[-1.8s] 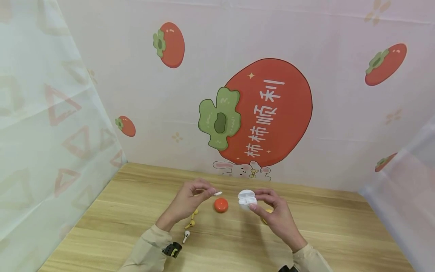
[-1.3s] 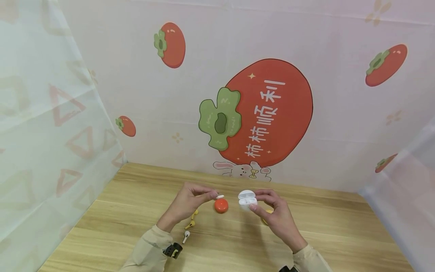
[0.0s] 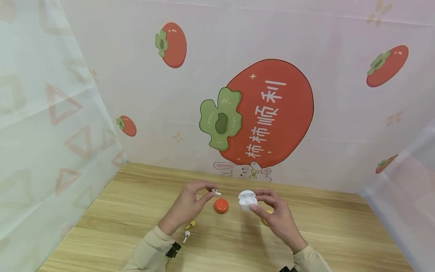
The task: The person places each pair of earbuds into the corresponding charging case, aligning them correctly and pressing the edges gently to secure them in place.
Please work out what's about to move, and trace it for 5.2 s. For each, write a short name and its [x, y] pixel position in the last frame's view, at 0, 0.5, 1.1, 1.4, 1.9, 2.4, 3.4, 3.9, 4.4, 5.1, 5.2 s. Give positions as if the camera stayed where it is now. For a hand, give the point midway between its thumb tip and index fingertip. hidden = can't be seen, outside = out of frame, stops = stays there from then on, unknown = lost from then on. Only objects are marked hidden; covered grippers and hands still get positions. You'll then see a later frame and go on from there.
white earbud: [216, 192] [218, 191] [222, 191] [223, 191] [223, 189] [223, 189] [233, 190] [240, 191] [245, 192] [247, 196] [247, 196]
left hand: [217, 193] [217, 192] [222, 191] [224, 192] [224, 190] [224, 189] [235, 191] [241, 192] [245, 193] [247, 197] [246, 197]

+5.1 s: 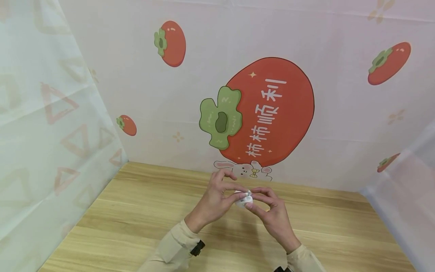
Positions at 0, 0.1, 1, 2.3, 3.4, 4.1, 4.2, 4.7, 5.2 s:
left hand: [247, 196] [246, 197] [239, 193] [240, 204] [240, 200] [244, 197] [244, 196] [244, 197] [241, 194]

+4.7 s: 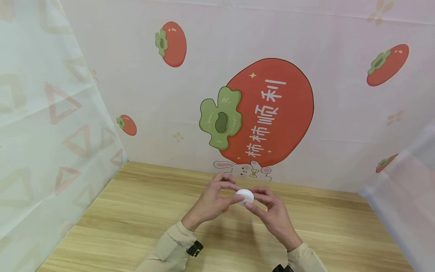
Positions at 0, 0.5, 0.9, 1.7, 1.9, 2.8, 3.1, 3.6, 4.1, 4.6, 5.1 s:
white earbud: hidden [247, 198] [247, 197] [254, 197] stops
white earbud: hidden hidden hidden [187, 234] [187, 234] [186, 236] [187, 235] [208, 194] [213, 188] [217, 189] [220, 189]
left hand: [244, 197] [241, 193] [239, 190] [199, 198] [196, 211] [188, 236] [192, 233] [211, 199] [215, 190] [218, 191] [221, 190]
right hand: [246, 202] [245, 202] [246, 201] [252, 203] [253, 203] [255, 204] [255, 204] stops

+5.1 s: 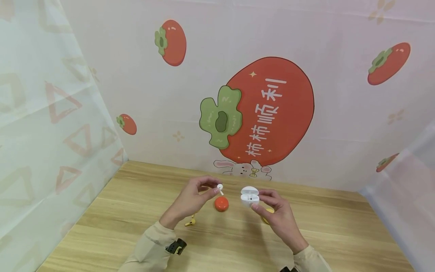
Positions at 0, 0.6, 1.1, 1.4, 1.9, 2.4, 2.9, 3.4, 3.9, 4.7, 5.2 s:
white earbud: [220, 188] [222, 190] [223, 191] [222, 189] [222, 189] [223, 189] [228, 190] [233, 189] [238, 192] [241, 192] [242, 194]
left hand: [221, 189] [224, 192] [225, 194] [224, 192] [223, 191] [224, 189] [228, 192] [234, 190] [239, 192] [241, 194] [241, 196]

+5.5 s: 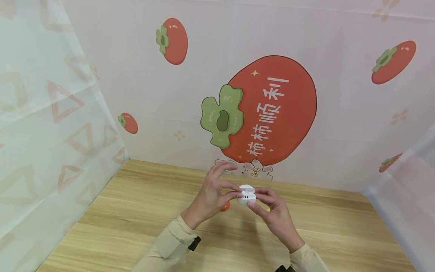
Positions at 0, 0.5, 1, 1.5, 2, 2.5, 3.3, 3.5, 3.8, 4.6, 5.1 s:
white round charging case: [247, 195] [247, 195] [247, 195] [246, 197] [248, 198] [249, 196] [248, 196] [249, 197] [246, 199] [241, 205] [241, 206]
left hand: [242, 197] [241, 196] [238, 184] [243, 191] [244, 196] [246, 192] [250, 200] [250, 201] [247, 202] [241, 208] [240, 202]
right hand: [248, 200] [249, 201] [249, 201] [248, 202] [248, 202] [251, 201] [250, 201] [254, 201] [263, 208] [275, 222] [274, 220]

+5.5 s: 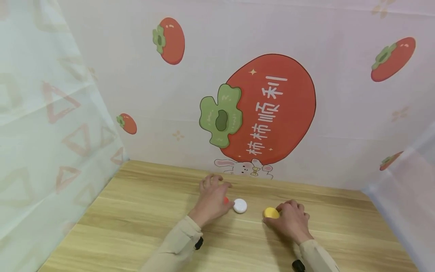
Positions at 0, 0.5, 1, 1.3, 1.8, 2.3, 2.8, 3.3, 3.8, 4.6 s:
yellow round charging case: [271, 214] [264, 204] [248, 201] [246, 202] [243, 201] [242, 203] [240, 202] [240, 191] stops
left hand: [232, 196] [229, 192] [236, 196] [242, 201] [243, 205] [243, 206] [239, 204] [236, 193] stops
right hand: [271, 218] [263, 206] [247, 207] [245, 208] [243, 208] [243, 209] [243, 207] [246, 198] stops

